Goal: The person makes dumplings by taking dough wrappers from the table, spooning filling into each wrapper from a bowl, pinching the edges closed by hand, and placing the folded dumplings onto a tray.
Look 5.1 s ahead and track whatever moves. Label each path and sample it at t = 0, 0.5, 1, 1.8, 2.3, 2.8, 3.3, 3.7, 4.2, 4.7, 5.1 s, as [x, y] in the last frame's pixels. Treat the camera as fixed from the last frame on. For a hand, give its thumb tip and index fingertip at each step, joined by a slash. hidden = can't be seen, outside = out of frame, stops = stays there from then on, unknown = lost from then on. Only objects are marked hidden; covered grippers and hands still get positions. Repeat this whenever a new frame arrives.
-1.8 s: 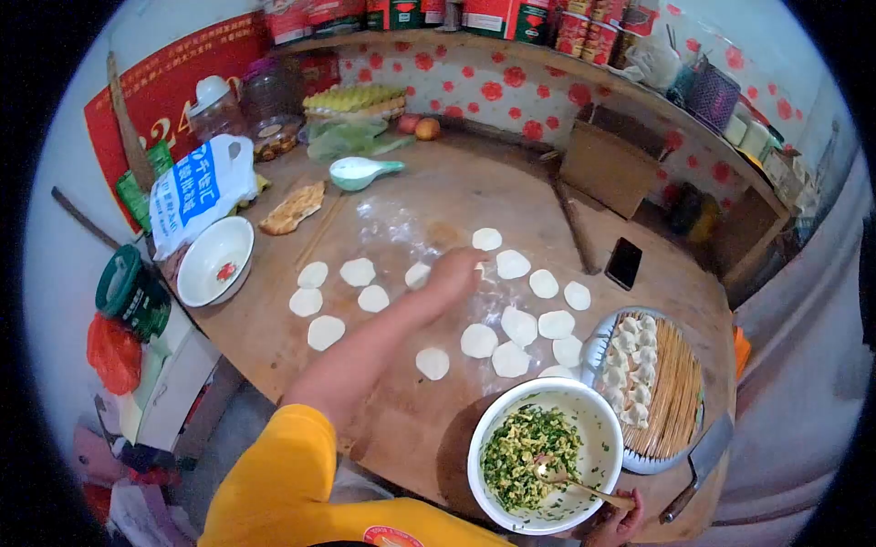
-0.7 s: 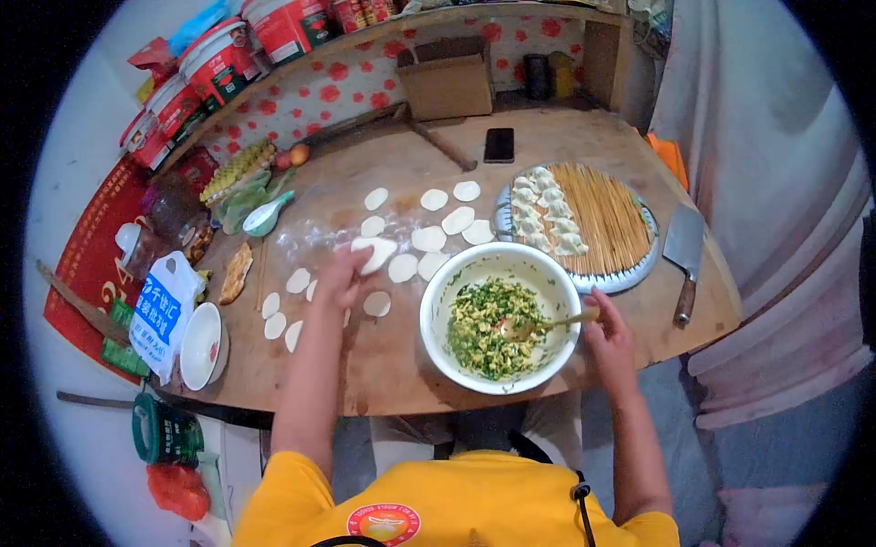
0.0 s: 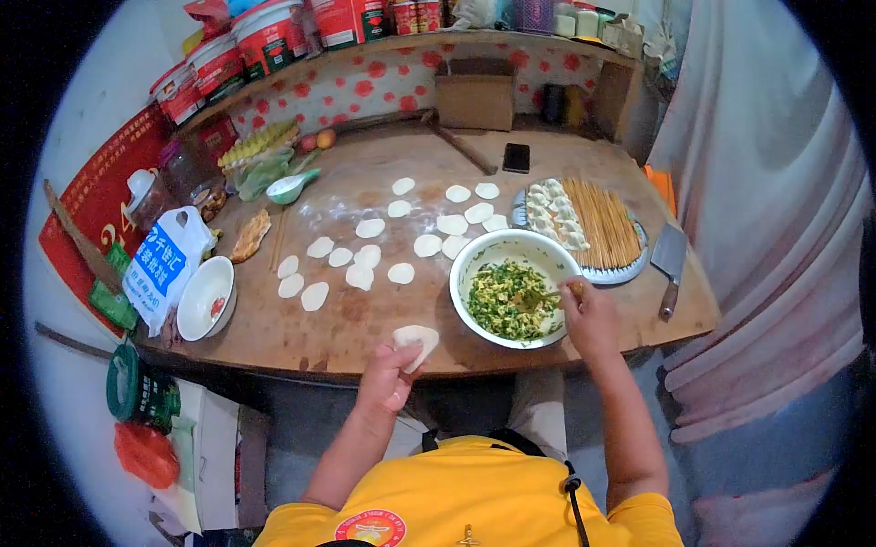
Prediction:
round dough wrapper / dumpling: [416, 345] [420, 330] [459, 293] [503, 276] [498, 267] [491, 270] [490, 275] [488, 267] [468, 274] [473, 317] [488, 335]
gold metal spoon: [552, 295] [539, 284] [553, 271] [558, 269] [507, 279] [523, 264] [571, 253] [637, 228] [663, 321] [550, 289] [522, 283]
left hand: [416, 344]/[416, 333] [423, 331]/[419, 317] [461, 287]/[465, 275] [503, 277]/[507, 264] [505, 275]/[504, 253] [491, 275]/[490, 254] [482, 283]/[484, 264] [456, 258]/[484, 253] [429, 262]/[463, 254] [442, 301]/[478, 293] [461, 313]/[498, 307]
right hand: [566, 290]/[568, 290] [553, 271]/[551, 275] [583, 265]/[580, 265] [592, 269]/[589, 270] [518, 312]/[510, 299] [544, 290]/[542, 278] [614, 233]/[606, 238] [663, 220]/[645, 243] [718, 244]/[687, 233] [576, 273]/[584, 261] [510, 361]/[506, 333]

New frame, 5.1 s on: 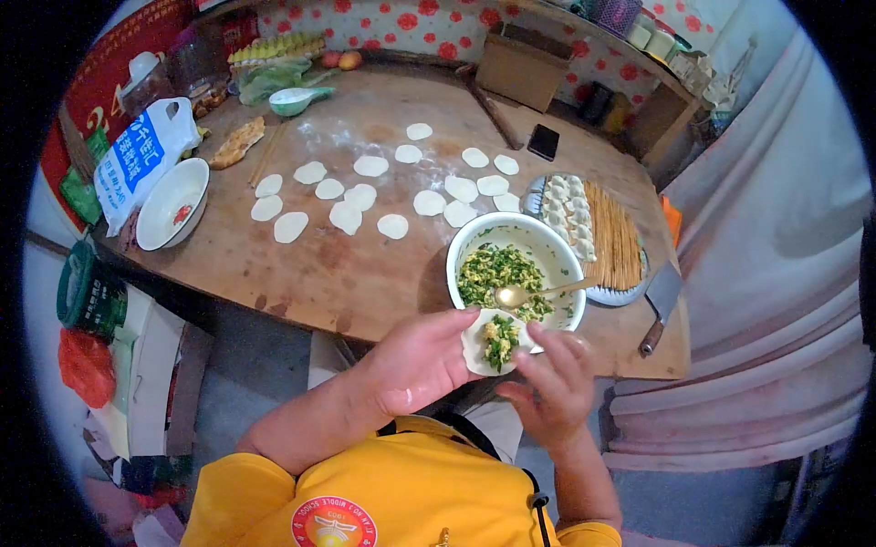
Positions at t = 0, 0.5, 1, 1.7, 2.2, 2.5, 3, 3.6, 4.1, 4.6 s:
round dough wrapper / dumpling: [495, 342] [502, 365] [498, 370] [490, 371] [495, 371] [493, 376] [486, 376] [493, 371] [483, 374] [495, 377]
left hand: [471, 308]/[511, 311] [498, 398]/[526, 348] [497, 393]/[521, 346] [499, 393]/[516, 351] [499, 389]/[524, 355] [503, 400]/[526, 359] [500, 403]/[518, 370] [500, 390]/[520, 350] [500, 389]/[520, 361] [493, 385]/[519, 355]
right hand: [509, 375]/[519, 348] [505, 386]/[504, 374] [501, 403]/[513, 348] [496, 387]/[483, 363] [522, 401]/[518, 377] [514, 395]/[509, 367] [500, 391]/[490, 377] [514, 386]/[511, 356] [499, 379]/[496, 370] [518, 386]/[528, 363]

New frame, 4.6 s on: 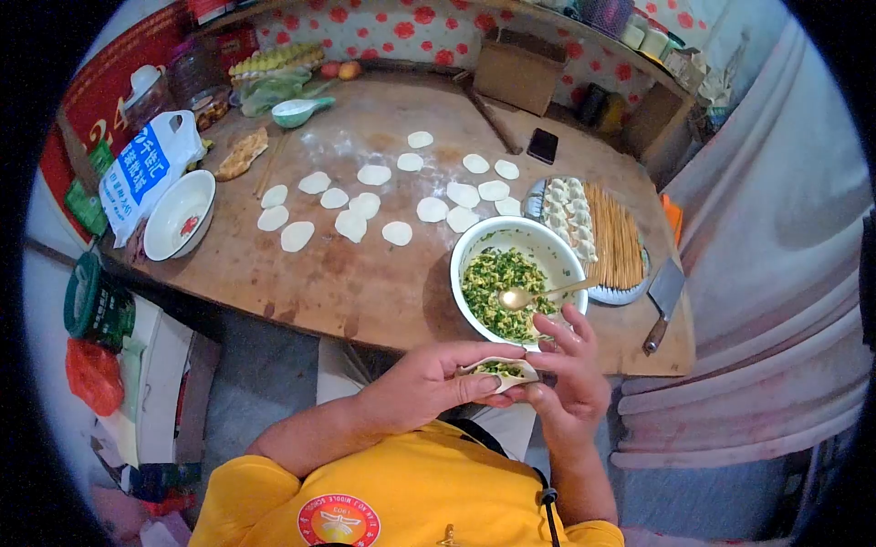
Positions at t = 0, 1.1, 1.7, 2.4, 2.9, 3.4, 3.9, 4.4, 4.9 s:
round dough wrapper / dumpling: [498, 373] [505, 375] [508, 382] [520, 386] [586, 399] [660, 470] [619, 483] [590, 388] [500, 366]
left hand: [496, 381]/[521, 352] [490, 382]/[493, 356] [500, 388]/[501, 365] [499, 387]/[512, 373] [554, 364]/[539, 368] [628, 428]/[633, 411] [610, 460]/[604, 442] [576, 371]/[576, 358] [492, 350]/[489, 347]
right hand: [521, 382]/[529, 359] [518, 384]/[529, 354] [530, 395]/[535, 378] [522, 397]/[533, 380] [606, 419]/[618, 397] [661, 494]/[673, 482] [618, 486]/[622, 479] [603, 390]/[599, 372] [513, 359]/[518, 353]

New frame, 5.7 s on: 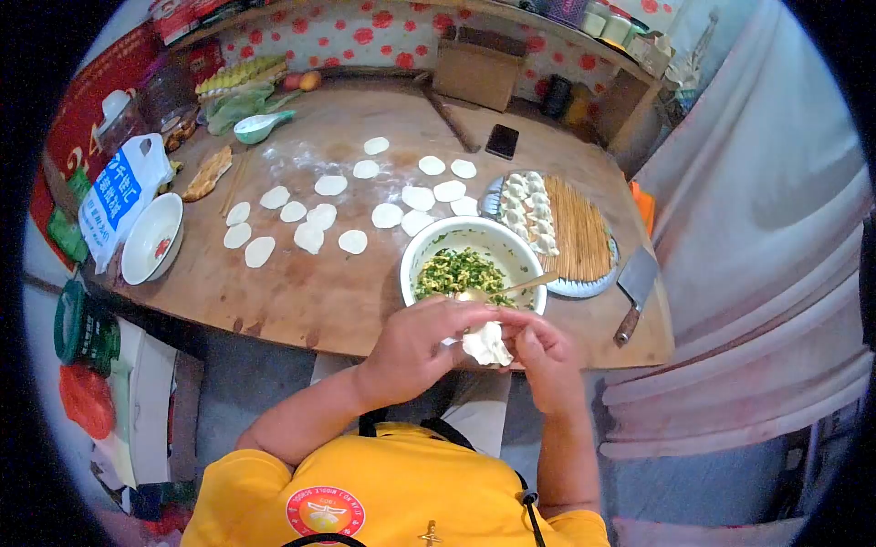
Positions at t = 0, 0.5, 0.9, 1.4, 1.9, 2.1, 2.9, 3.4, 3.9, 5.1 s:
round dough wrapper / dumpling: [487, 343] [591, 243] [560, 182] [553, 179] stops
round dough wrapper / dumpling: [431, 165] [431, 165] [431, 165] [431, 165] [431, 165] [431, 165] [431, 165] [433, 173] [399, 180] [465, 265]
gold metal spoon: [508, 289] [508, 289] [508, 289] [508, 289] [514, 288] [512, 291] [467, 287] [518, 268] [495, 274] [493, 280]
left hand: [464, 345]/[487, 313] [361, 315]/[360, 302] [361, 332]/[360, 324] [361, 338]/[358, 331] [366, 333]/[362, 327] [344, 320]/[342, 309] [382, 164]/[388, 161] [432, 169]/[425, 161] [393, 169]/[399, 169] [469, 274]/[477, 246]
right hand: [516, 330]/[499, 316] [593, 243]/[591, 237] [559, 179]/[564, 179] [567, 171]/[573, 168] [567, 266]/[564, 258] [548, 294]/[550, 281] [487, 295]/[485, 286] [535, 273]/[529, 276] [497, 270]/[491, 278] [510, 298]/[507, 295]

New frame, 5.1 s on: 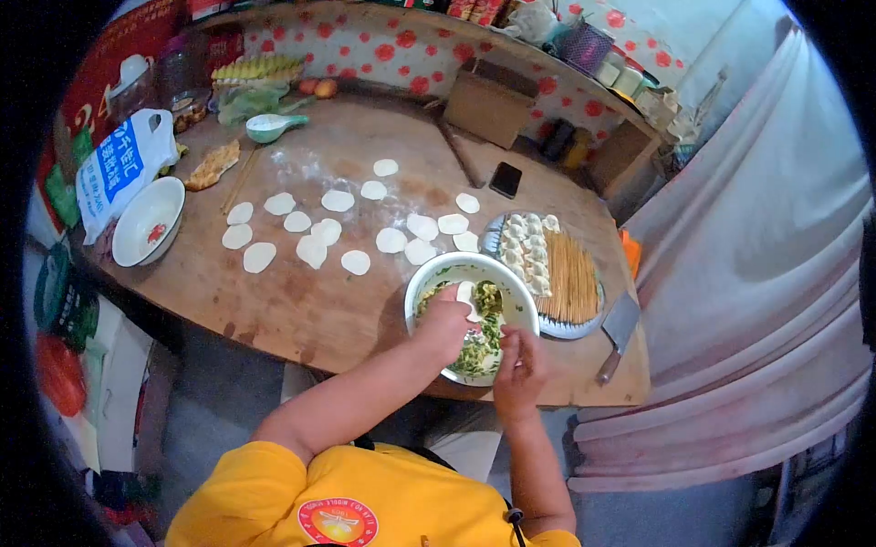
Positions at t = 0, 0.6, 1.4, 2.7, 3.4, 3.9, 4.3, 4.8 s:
round dough wrapper / dumpling: [468, 299] [458, 297] [446, 341] [459, 317] [463, 309] [449, 304] [464, 347] [491, 372]
gold metal spoon: [500, 319] [490, 312] [516, 349] [499, 315] [516, 345] stops
left hand: [472, 309]/[481, 283] [460, 304]/[470, 278] [433, 328]/[458, 316] [446, 295]/[470, 292] [450, 287]/[478, 284] [426, 273]/[457, 276] [439, 312]/[476, 319] [489, 380]/[509, 359]
right hand: [512, 336]/[509, 333] [493, 337]/[494, 324] [573, 359]/[576, 357] [503, 307]/[502, 289] [468, 297]/[472, 274] [502, 320]/[515, 291] [461, 376]/[453, 355] [494, 376]/[499, 358]

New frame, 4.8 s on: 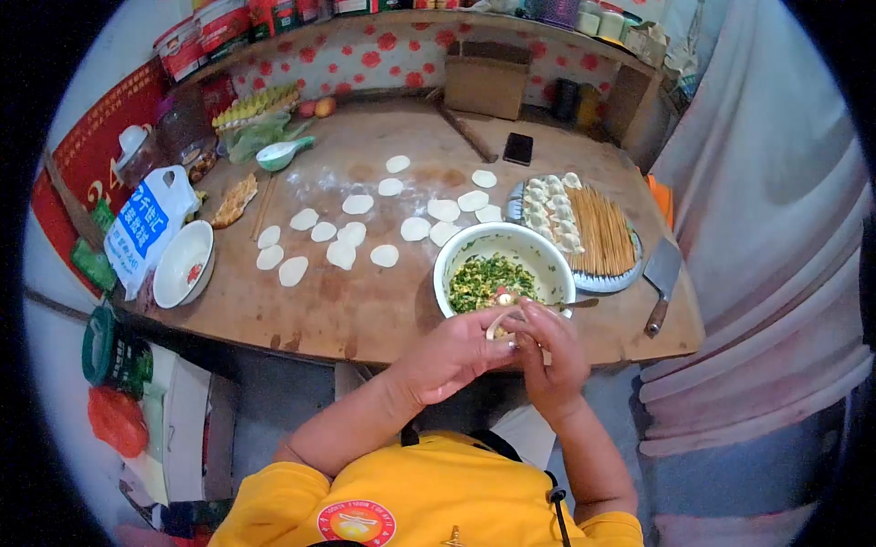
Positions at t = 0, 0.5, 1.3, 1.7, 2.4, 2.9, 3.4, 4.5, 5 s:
round dough wrapper / dumpling: [515, 330] [511, 337] [493, 356] [483, 365] [497, 351] [502, 358] [510, 358] [496, 347] [515, 370]
left hand: [510, 337]/[532, 313] [508, 347]/[523, 311] [499, 373]/[513, 330] [495, 380]/[493, 301] [479, 356]/[483, 332] [496, 362]/[495, 340] [494, 362]/[505, 337] [476, 341]/[480, 331] [492, 371]/[501, 355]
right hand: [523, 335]/[522, 315] [527, 373]/[546, 307] [515, 363]/[513, 348] [510, 370]/[510, 350] [515, 370]/[529, 333] [528, 366]/[535, 353] [525, 371]/[532, 346] [510, 359]/[513, 341] [517, 381]/[520, 364]

